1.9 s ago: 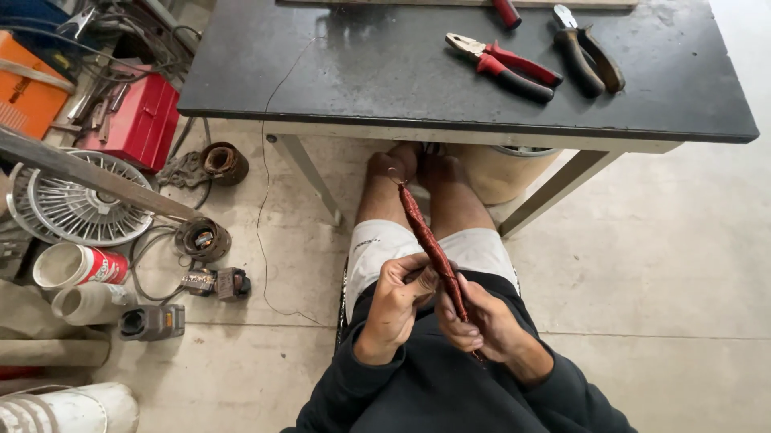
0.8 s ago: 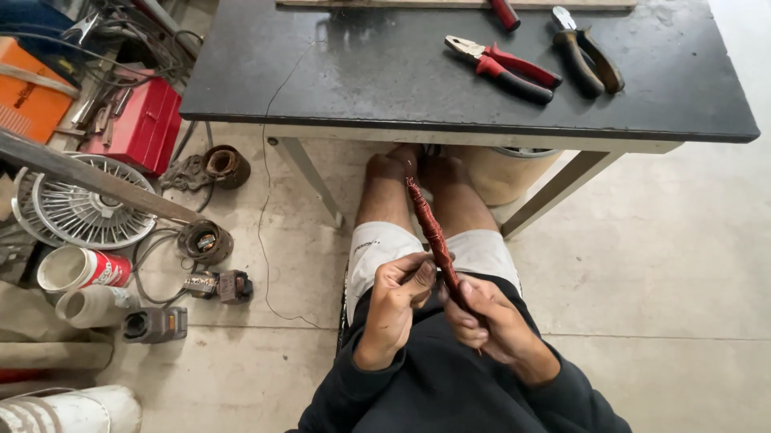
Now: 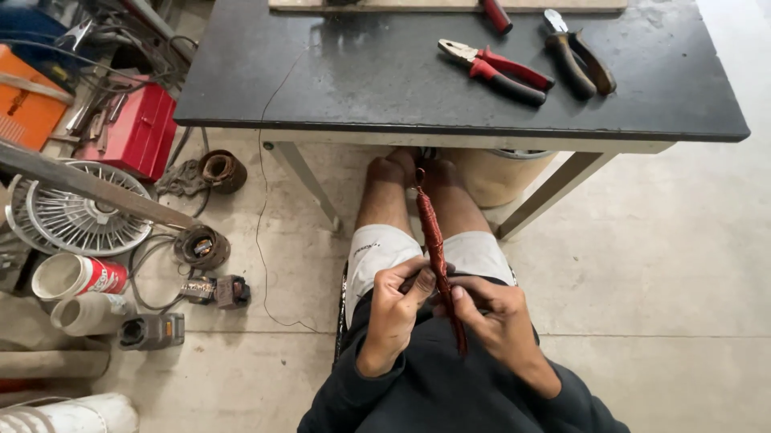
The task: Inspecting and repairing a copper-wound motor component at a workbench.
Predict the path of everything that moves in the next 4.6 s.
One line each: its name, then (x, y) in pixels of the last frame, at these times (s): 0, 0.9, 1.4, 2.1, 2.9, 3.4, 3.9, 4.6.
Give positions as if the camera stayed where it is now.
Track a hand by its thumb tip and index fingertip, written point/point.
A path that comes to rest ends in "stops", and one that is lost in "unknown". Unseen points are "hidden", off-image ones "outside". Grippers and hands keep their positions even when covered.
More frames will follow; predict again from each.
left hand: (437, 273)/(448, 271) (444, 272)/(451, 273) (431, 266)/(444, 258) (432, 272)/(445, 266) (440, 270)/(447, 263) (443, 274)/(437, 274) (443, 273)/(436, 275) (443, 274)/(468, 266)
right hand: (456, 295)/(442, 285) (456, 283)/(444, 289) (452, 288)/(438, 271) (460, 280)/(440, 302) (457, 285)/(442, 298) (455, 282)/(437, 275) (465, 284)/(449, 298) (477, 284)/(482, 312)

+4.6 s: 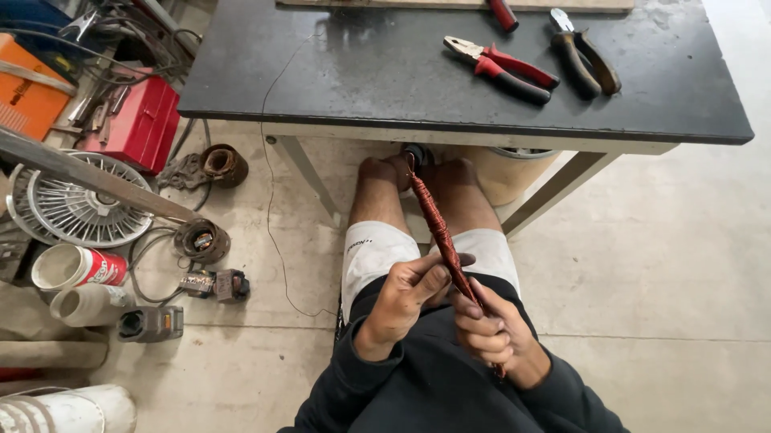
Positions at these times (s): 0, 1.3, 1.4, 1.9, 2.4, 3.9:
left hand: (444, 271)/(468, 263) (448, 282)/(453, 272) (449, 282)/(453, 269) (449, 275)/(443, 267) (448, 276)/(449, 272) (447, 279)/(449, 273)
right hand: (477, 282)/(483, 310) (473, 280)/(460, 305) (472, 279)/(459, 305) (457, 283)/(435, 282) (469, 280)/(449, 307) (466, 295)/(469, 303)

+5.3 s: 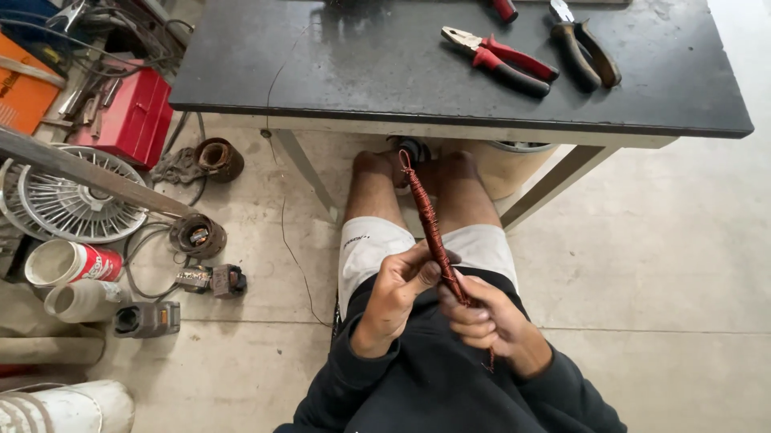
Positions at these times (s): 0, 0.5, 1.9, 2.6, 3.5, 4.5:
right hand: (463, 275)/(450, 296) (456, 276)/(436, 270) (463, 271)/(438, 287) (461, 274)/(455, 296) (462, 278)/(480, 306) (462, 276)/(473, 300)

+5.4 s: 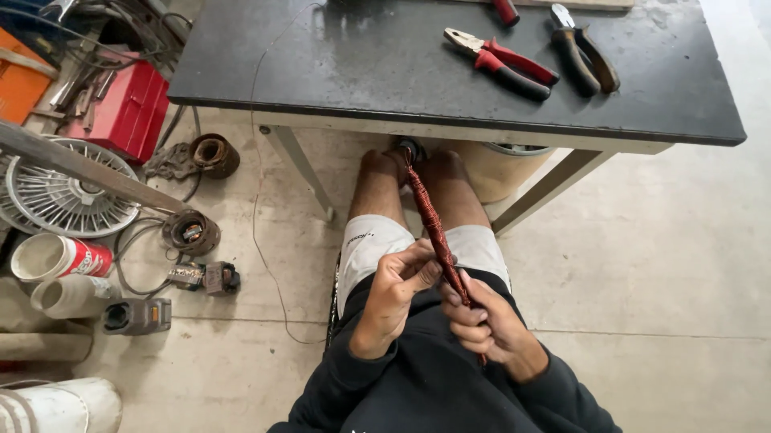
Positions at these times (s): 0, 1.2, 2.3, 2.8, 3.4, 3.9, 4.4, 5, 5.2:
right hand: (468, 274)/(461, 299) (459, 279)/(466, 303) (466, 281)/(472, 303) (450, 287)/(439, 271) (464, 276)/(464, 300) (468, 260)/(444, 299) (457, 280)/(444, 294) (465, 270)/(455, 312) (447, 287)/(442, 266)

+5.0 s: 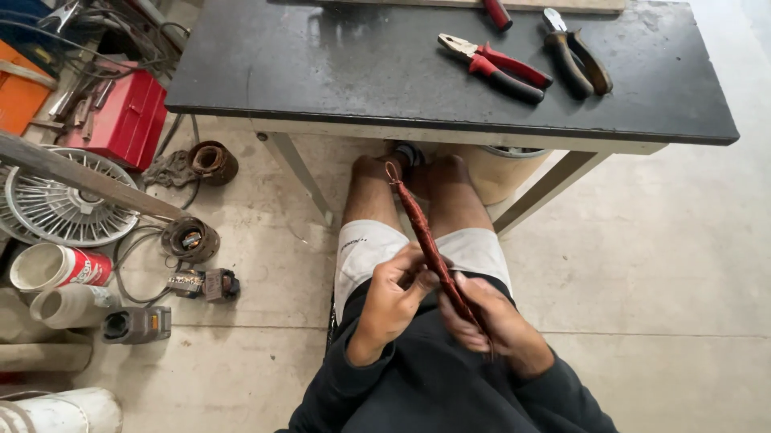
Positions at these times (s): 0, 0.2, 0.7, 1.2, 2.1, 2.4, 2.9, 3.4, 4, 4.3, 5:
left hand: (443, 276)/(448, 268) (442, 267)/(440, 261) (442, 272)/(440, 266) (443, 272)/(444, 265) (437, 265)/(439, 264) (439, 274)/(454, 267) (438, 266)/(435, 265) (436, 262)/(435, 265) (443, 260)/(444, 255) (444, 258)/(445, 258) (436, 259)/(441, 254)
right hand: (464, 273)/(454, 314) (446, 290)/(441, 268) (464, 284)/(450, 306) (464, 275)/(458, 323) (463, 276)/(454, 307) (458, 278)/(456, 306) (450, 275)/(426, 280) (465, 271)/(458, 301) (473, 261)/(441, 267) (457, 278)/(435, 269) (462, 268)/(434, 282)

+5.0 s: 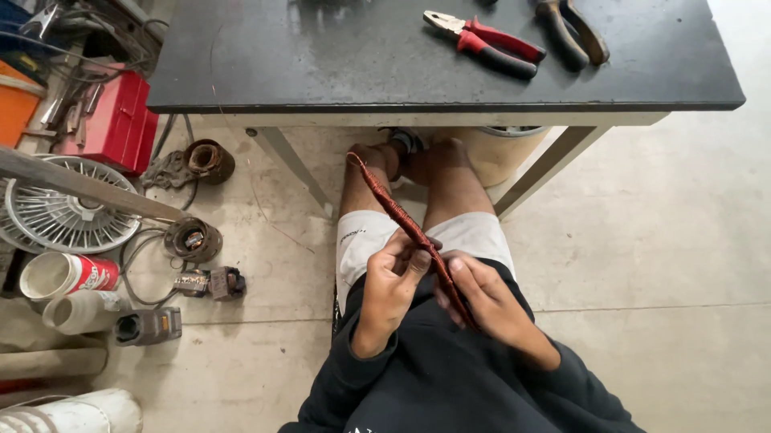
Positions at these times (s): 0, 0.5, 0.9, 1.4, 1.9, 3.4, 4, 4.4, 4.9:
left hand: (431, 250)/(436, 245) (439, 255)/(444, 251) (436, 259)/(450, 257) (438, 249)/(437, 248) (435, 257)/(440, 257) (421, 246)/(433, 247) (421, 255)/(427, 247) (427, 267)/(437, 253) (448, 265)/(444, 249)
right hand: (458, 259)/(430, 274) (460, 261)/(441, 285) (460, 263)/(459, 289) (446, 267)/(431, 252) (462, 265)/(453, 289) (449, 252)/(438, 299) (451, 274)/(427, 280) (459, 283)/(459, 300) (445, 274)/(431, 267)

